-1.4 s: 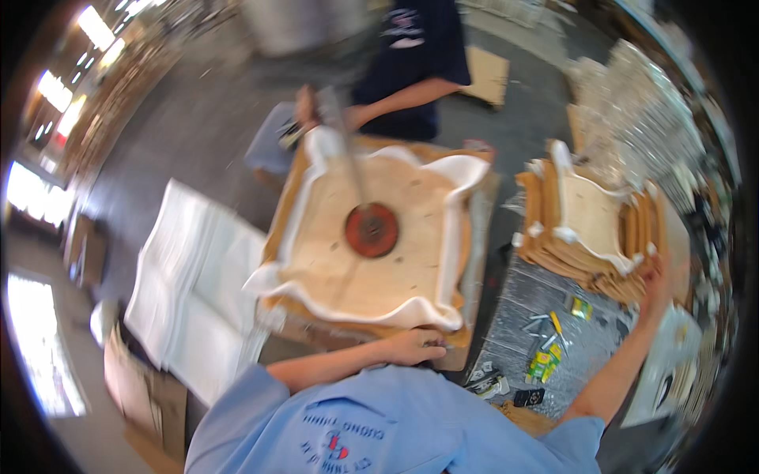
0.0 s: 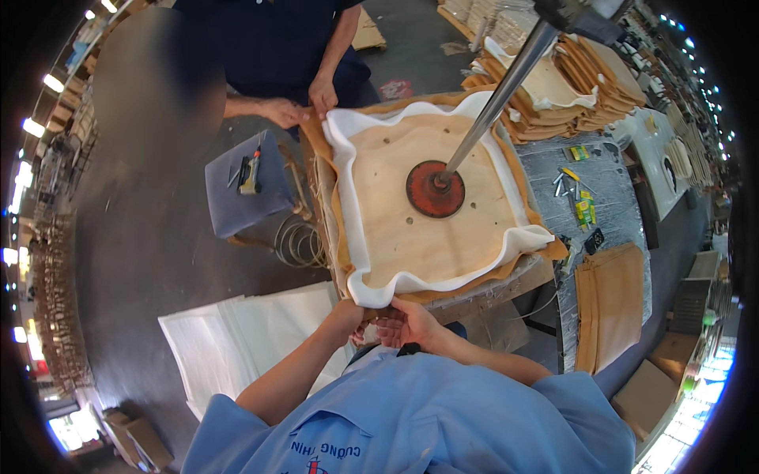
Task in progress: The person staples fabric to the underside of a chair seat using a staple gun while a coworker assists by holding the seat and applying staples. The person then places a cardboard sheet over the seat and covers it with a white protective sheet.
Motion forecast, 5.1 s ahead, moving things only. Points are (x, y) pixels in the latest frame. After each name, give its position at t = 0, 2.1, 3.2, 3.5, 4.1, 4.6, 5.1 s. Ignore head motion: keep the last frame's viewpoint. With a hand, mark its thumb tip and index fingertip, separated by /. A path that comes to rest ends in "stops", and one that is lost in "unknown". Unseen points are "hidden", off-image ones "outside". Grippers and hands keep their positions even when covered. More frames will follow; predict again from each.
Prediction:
left hand: (377, 308)/(375, 314) (412, 297)/(433, 314) (474, 292)/(481, 298) (484, 274)/(490, 279) (470, 261)/(485, 270) (489, 256)/(504, 279) (469, 262)/(483, 277)
right hand: (390, 298)/(376, 312) (478, 268)/(466, 288) (519, 231)/(518, 264) (511, 249)/(507, 264) (502, 245)/(507, 267) (516, 237)/(514, 251) (556, 268)/(552, 286)

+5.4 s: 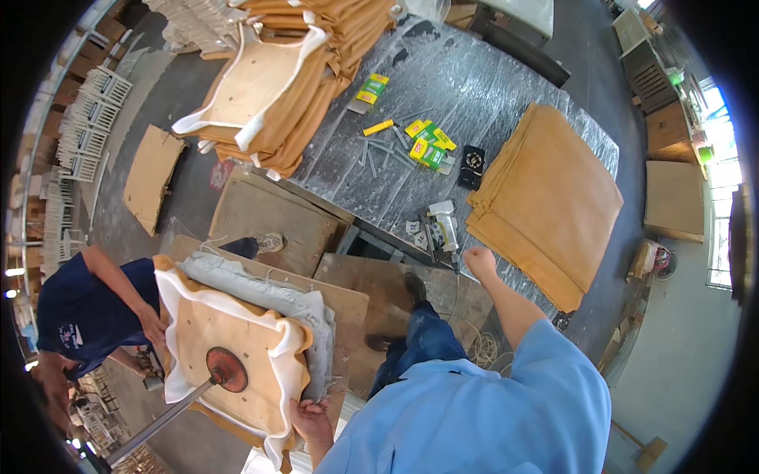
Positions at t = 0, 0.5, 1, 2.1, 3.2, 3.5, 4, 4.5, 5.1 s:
plywood chair seat with white foam and tan fabric: (228, 361) (230, 362) (234, 364) (240, 369) (243, 362) (246, 359) (244, 361) (237, 362) (225, 363)
silver pneumatic staple gun: (444, 228) (437, 229) (438, 284) (342, 367) (303, 357) (295, 355) (297, 357) (293, 348) (286, 347)
left hand: (284, 397)/(304, 400) (285, 403)/(302, 404) (299, 387)/(321, 386) (313, 369)/(304, 367) (293, 355)/(294, 353) (302, 359)/(297, 357) (293, 360)/(295, 358) (290, 361)/(288, 356) (293, 373)/(276, 366)
right hand: (462, 252)/(465, 256) (435, 233)/(447, 220) (435, 291)/(447, 273) (338, 384)/(335, 357) (301, 370)/(314, 361) (293, 369)/(301, 355) (297, 373)/(305, 359) (293, 372)/(294, 337) (289, 363)/(285, 336)

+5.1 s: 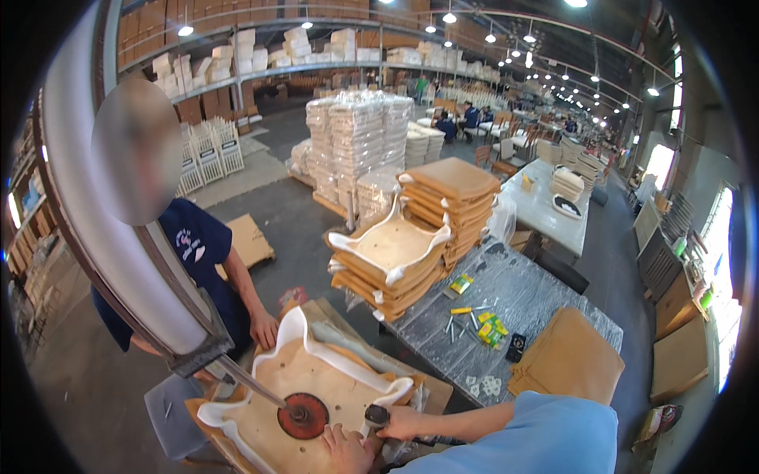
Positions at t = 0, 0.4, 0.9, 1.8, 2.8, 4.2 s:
plywood chair seat with white foam and tan fabric: (306, 412) (305, 422) (307, 422) (305, 426) (305, 427) (311, 429)
silver pneumatic staple gun: (377, 421) (375, 418) (382, 414) (389, 413) (405, 416) (377, 473)
left hand: (375, 442)/(359, 434) outside outside outside outside outside
right hand: (374, 434)/(375, 416) (376, 436)/(380, 416) (378, 426)/(376, 404) (380, 432)/(385, 409) (389, 425)/(397, 422) outside

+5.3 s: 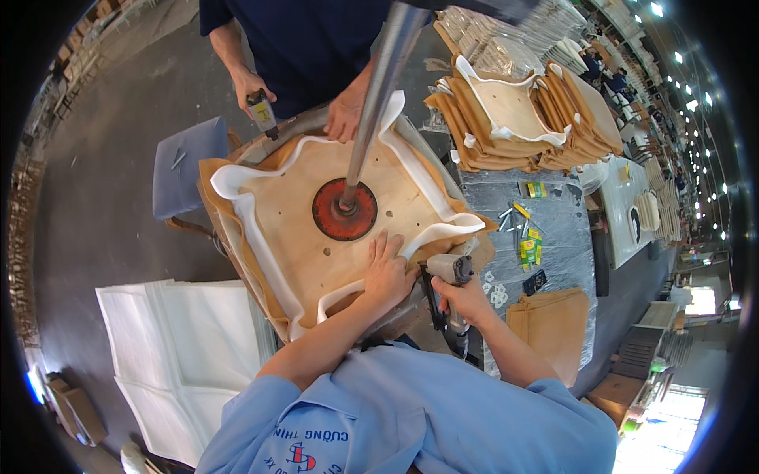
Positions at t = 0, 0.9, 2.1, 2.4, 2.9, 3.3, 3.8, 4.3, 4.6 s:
silver pneumatic staple gun: (448, 278) (444, 257) (434, 266) (438, 268) (434, 269) (434, 281) (428, 277) (426, 280) (421, 280)
left hand: (416, 273)/(404, 266) (414, 269)/(407, 267) (411, 271)/(403, 272) (405, 278)/(396, 274) (400, 280)/(392, 274) (399, 287)/(386, 281) (398, 280)/(393, 279) (394, 282)/(387, 280) (395, 284)/(387, 280)
right hand: (431, 279)/(434, 274) (426, 267)/(433, 263) (418, 276)/(426, 273) (423, 279)/(429, 274) (416, 281)/(426, 283) (419, 291)/(425, 288) (412, 288)/(423, 291) (412, 294)/(421, 293) (406, 290)/(417, 291)

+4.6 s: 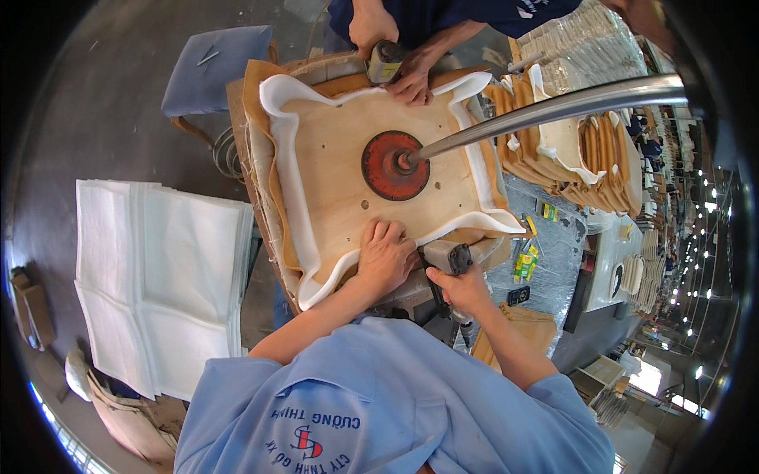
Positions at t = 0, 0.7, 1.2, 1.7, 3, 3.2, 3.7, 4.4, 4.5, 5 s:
silver pneumatic staple gun: (445, 264) (441, 267) (438, 276) (434, 277) (428, 279) (423, 274) (420, 275) (424, 297) (439, 297) (405, 347)
left hand: (415, 259)/(408, 253) (406, 260)/(400, 252) (402, 262)/(398, 254) (396, 261)/(393, 254) (389, 265)/(383, 231) (388, 259)/(383, 227) (378, 253)/(381, 226) (283, 261)/(288, 245) (297, 271)/(305, 255) (331, 279)/(339, 264)
right hand: (428, 271)/(436, 273) (423, 273)/(432, 278) (419, 282)/(424, 281) (418, 282)/(423, 283) (408, 285)/(413, 285) (405, 279)/(410, 277) (399, 281)/(406, 283) (408, 300)/(434, 275) (423, 298)/(451, 276) (387, 347)/(406, 322)

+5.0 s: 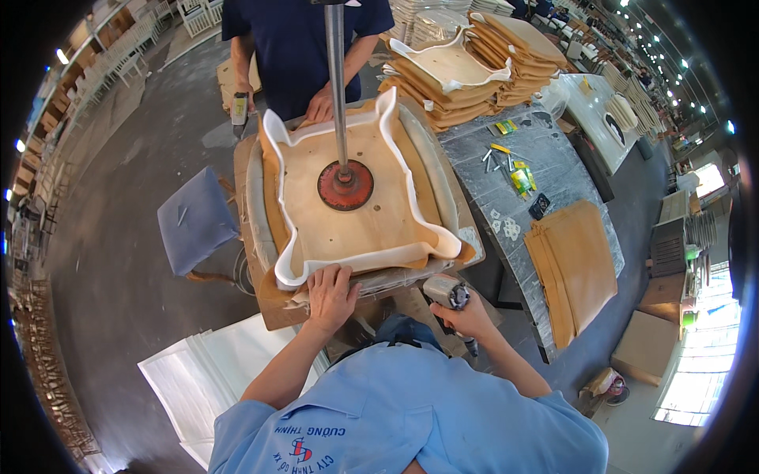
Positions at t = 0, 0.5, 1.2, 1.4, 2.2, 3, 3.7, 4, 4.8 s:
silver pneumatic staple gun: (447, 296) (451, 264) (454, 253) (454, 244) (444, 228) (441, 218) (438, 222) (425, 246) (396, 251)
left hand: (357, 286)/(352, 270) (398, 260)/(393, 254) (419, 243)/(414, 243) (418, 237)/(413, 241) (419, 242)/(417, 243) (374, 274)/(369, 274) (380, 270)/(372, 270) (377, 259)/(371, 264) (374, 258)/(370, 260)
right hand: (432, 306)/(435, 278) (435, 272)/(439, 247) (440, 264)/(443, 247) (439, 256)/(442, 249) (430, 237)/(435, 237) (420, 228)/(431, 229) (419, 231)/(432, 221) (409, 254)/(415, 251) (381, 260)/(390, 258)

